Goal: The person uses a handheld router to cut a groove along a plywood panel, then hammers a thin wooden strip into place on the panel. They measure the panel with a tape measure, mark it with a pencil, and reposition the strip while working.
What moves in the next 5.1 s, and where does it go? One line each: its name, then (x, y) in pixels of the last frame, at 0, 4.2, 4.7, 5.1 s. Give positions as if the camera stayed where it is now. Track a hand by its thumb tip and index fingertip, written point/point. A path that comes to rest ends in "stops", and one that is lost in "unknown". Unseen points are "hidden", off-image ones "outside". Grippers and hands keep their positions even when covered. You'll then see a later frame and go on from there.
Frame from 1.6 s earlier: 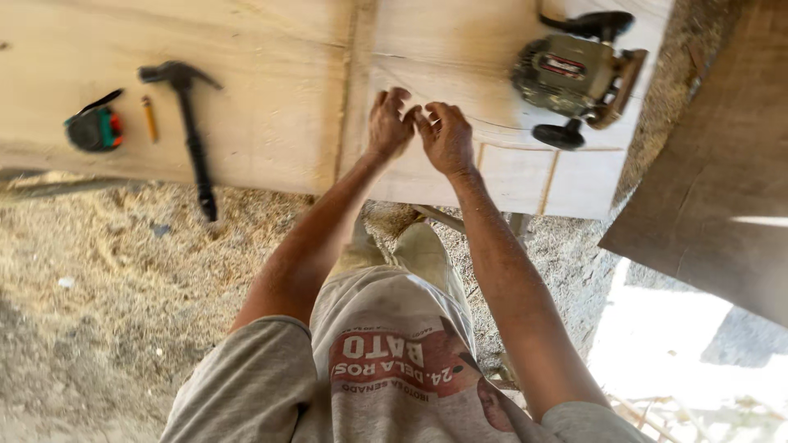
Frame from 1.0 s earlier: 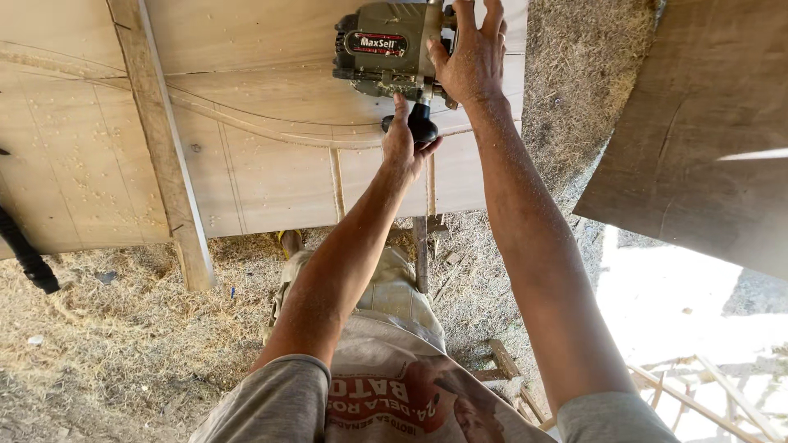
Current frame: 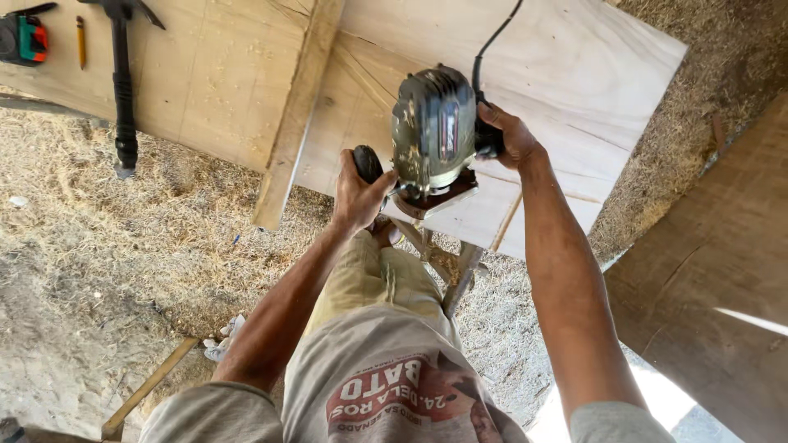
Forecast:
olive-green electric router: (433, 138) (360, 78) stops
left hand: (392, 173)/(366, 160) (335, 117)/(321, 124) stops

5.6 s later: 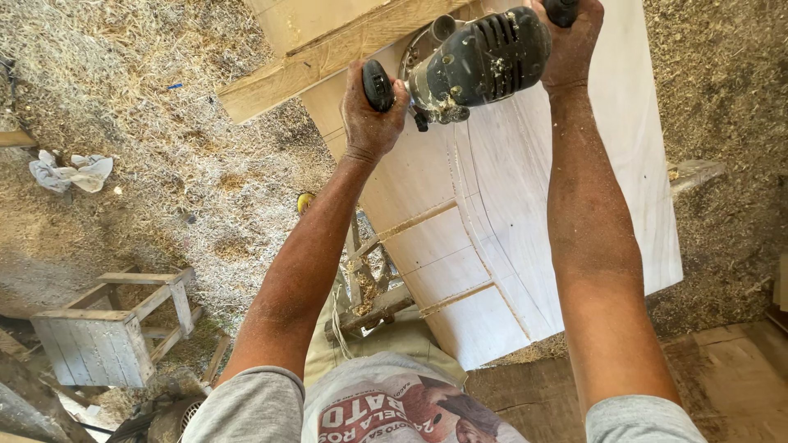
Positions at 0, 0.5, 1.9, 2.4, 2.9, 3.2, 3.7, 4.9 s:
olive-green electric router: (470, 68) (467, 67) (425, 88) (410, 96) (394, 104) (385, 108) (370, 113) (340, 122)
left hand: (399, 82)/(383, 74) (396, 80)/(378, 71) (356, 101)/(337, 84) (341, 108)/(322, 90) (324, 118)/(310, 109) (316, 119)/(302, 111) (305, 125)/(287, 117) (281, 136)/(265, 132)
right hand: (531, 0)/(539, 19) (527, 5)/(536, 10) (486, 31)/(495, 33) (469, 38)/(478, 46) (453, 50)/(462, 43) (442, 56)/(455, 45) (424, 59)/(437, 54) (395, 65)/(405, 65)

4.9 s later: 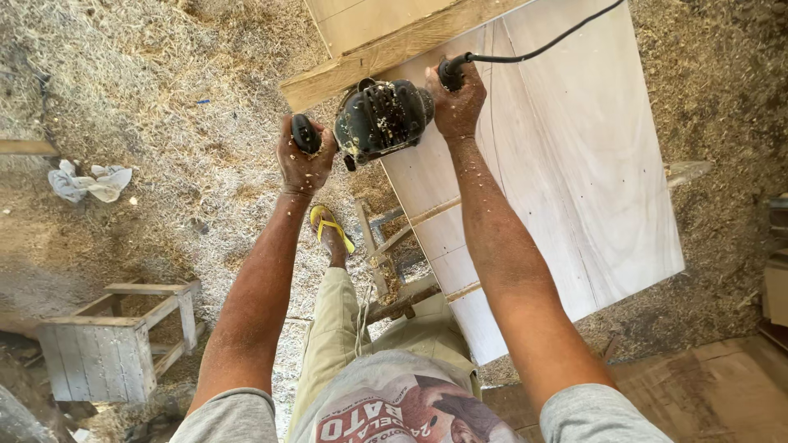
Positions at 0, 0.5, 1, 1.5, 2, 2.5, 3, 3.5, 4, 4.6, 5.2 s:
olive-green electric router: (380, 119) (375, 121) (386, 115) (386, 117) (384, 118) (382, 121) (358, 134) (437, 157) (549, 199) (563, 212) (565, 220)
left hand: (327, 131)/(314, 126) (321, 132)/(307, 127) (331, 128)/(314, 121) (331, 128)/(313, 121) (326, 131)/(311, 122) (327, 131)/(310, 125) (303, 145)/(288, 137) (376, 162)/(366, 157) (504, 206)/(486, 218) (433, 181)/(408, 173) (355, 215)/(356, 208)
right hand: (431, 71)/(440, 71) (427, 69)/(438, 72) (436, 65)/(442, 63) (437, 66)/(443, 65) (434, 69)/(441, 69) (433, 70)/(440, 73) (409, 84)/(415, 76) (487, 143)/(491, 145) (587, 197)/(597, 195) (551, 199)/(568, 200) (403, 250)/(412, 243)

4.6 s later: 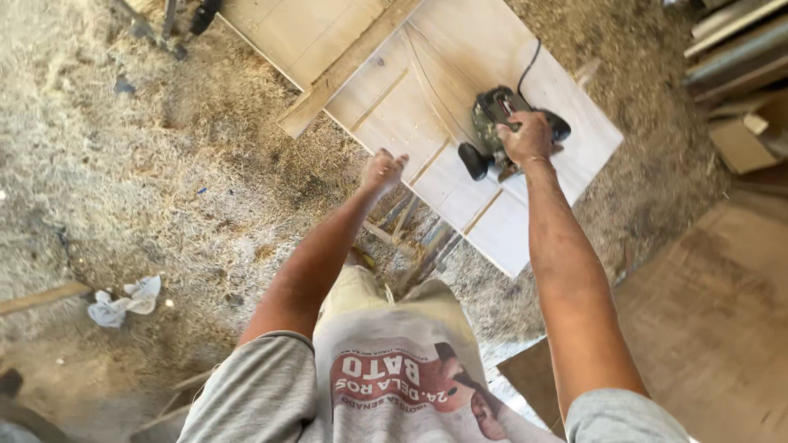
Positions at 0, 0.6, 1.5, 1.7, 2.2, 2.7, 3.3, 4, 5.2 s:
black claw hammer: hidden hidden outside outside outside outside (395, 42) outside (407, 72)
thin wooden strip: (357, 52) (357, 52) (357, 52) (357, 52) (357, 52) (357, 52) (357, 52) (357, 52) (376, 37)
left hand: (410, 151)/(389, 157) (364, 200)/(362, 199) (223, 88)/(220, 91) (214, 61)/(207, 62) (175, 7)/(170, 17) outside/(254, 0) (347, 70)/(349, 58) (413, 53)/(410, 19) (416, 16)/(424, 2)
right hand: (498, 125)/(510, 120) (411, 212)/(415, 204) (258, 85)/(263, 81) (237, 37)/(246, 33) (215, 29)/(218, 28) outside outside outside outside

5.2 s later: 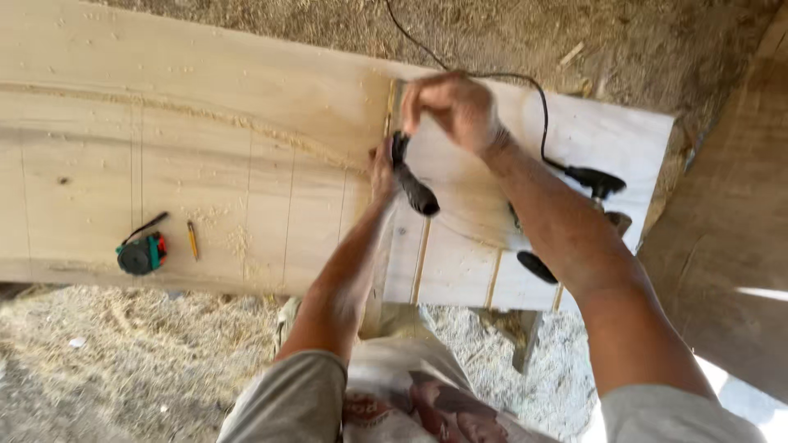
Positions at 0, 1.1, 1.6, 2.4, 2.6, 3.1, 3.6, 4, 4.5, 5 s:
black claw hammer: (409, 178) (414, 253) (282, 292) outside outside outside outside (345, 353) (536, 348) (516, 363)
thin wooden strip: (383, 215) (367, 199) (198, 351) outside outside outside outside outside (460, 352) (440, 327)
left hand: (394, 143)/(392, 122) (361, 221)/(341, 195) (241, 349)/(207, 334) outside outside outside outside (357, 419)/(354, 393) (440, 342)/(439, 320) (420, 320)/(424, 302)
right hand: (419, 111)/(408, 112) (387, 344)/(400, 308) (231, 317)/(250, 317) outside outside outside outside (392, 419)/(390, 398) (540, 412)/(537, 405) (507, 415)/(503, 411)

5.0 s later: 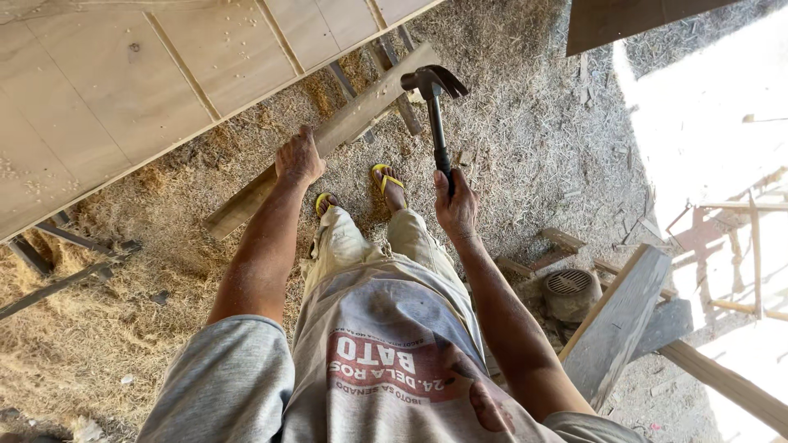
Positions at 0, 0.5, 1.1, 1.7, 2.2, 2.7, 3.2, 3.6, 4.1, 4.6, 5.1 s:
black claw hammer: (437, 127) (434, 105) (422, 105) (313, 50) (152, 148) (205, 98) (439, 112) (446, 118) (413, 91) (418, 105) (279, 83)
thin wooden strip: (323, 140) (320, 135) (322, 134) (264, 140) (114, 164) (178, 113) (332, 157) (313, 141) (314, 149) (321, 149) (234, 145)
left hand: (321, 158)/(306, 134) (320, 145)/(308, 127) (324, 156)/(301, 117) (291, 160)/(287, 124) (144, 171)/(110, 152) (197, 124)/(200, 118) (352, 168)/(326, 137) (333, 149)/(311, 138) (338, 154)/(315, 146) (340, 159)/(320, 146) (250, 168)/(226, 145)
right hand: (439, 174)/(443, 178) (441, 156)/(442, 160) (425, 148)/(429, 155) (341, 139)/(356, 99) (204, 200)/(211, 174) (226, 163)/(245, 156) (432, 154)/(432, 168) (452, 162)/(445, 175) (426, 135)/(420, 146) (421, 141)/(416, 150) (293, 134)/(308, 145)

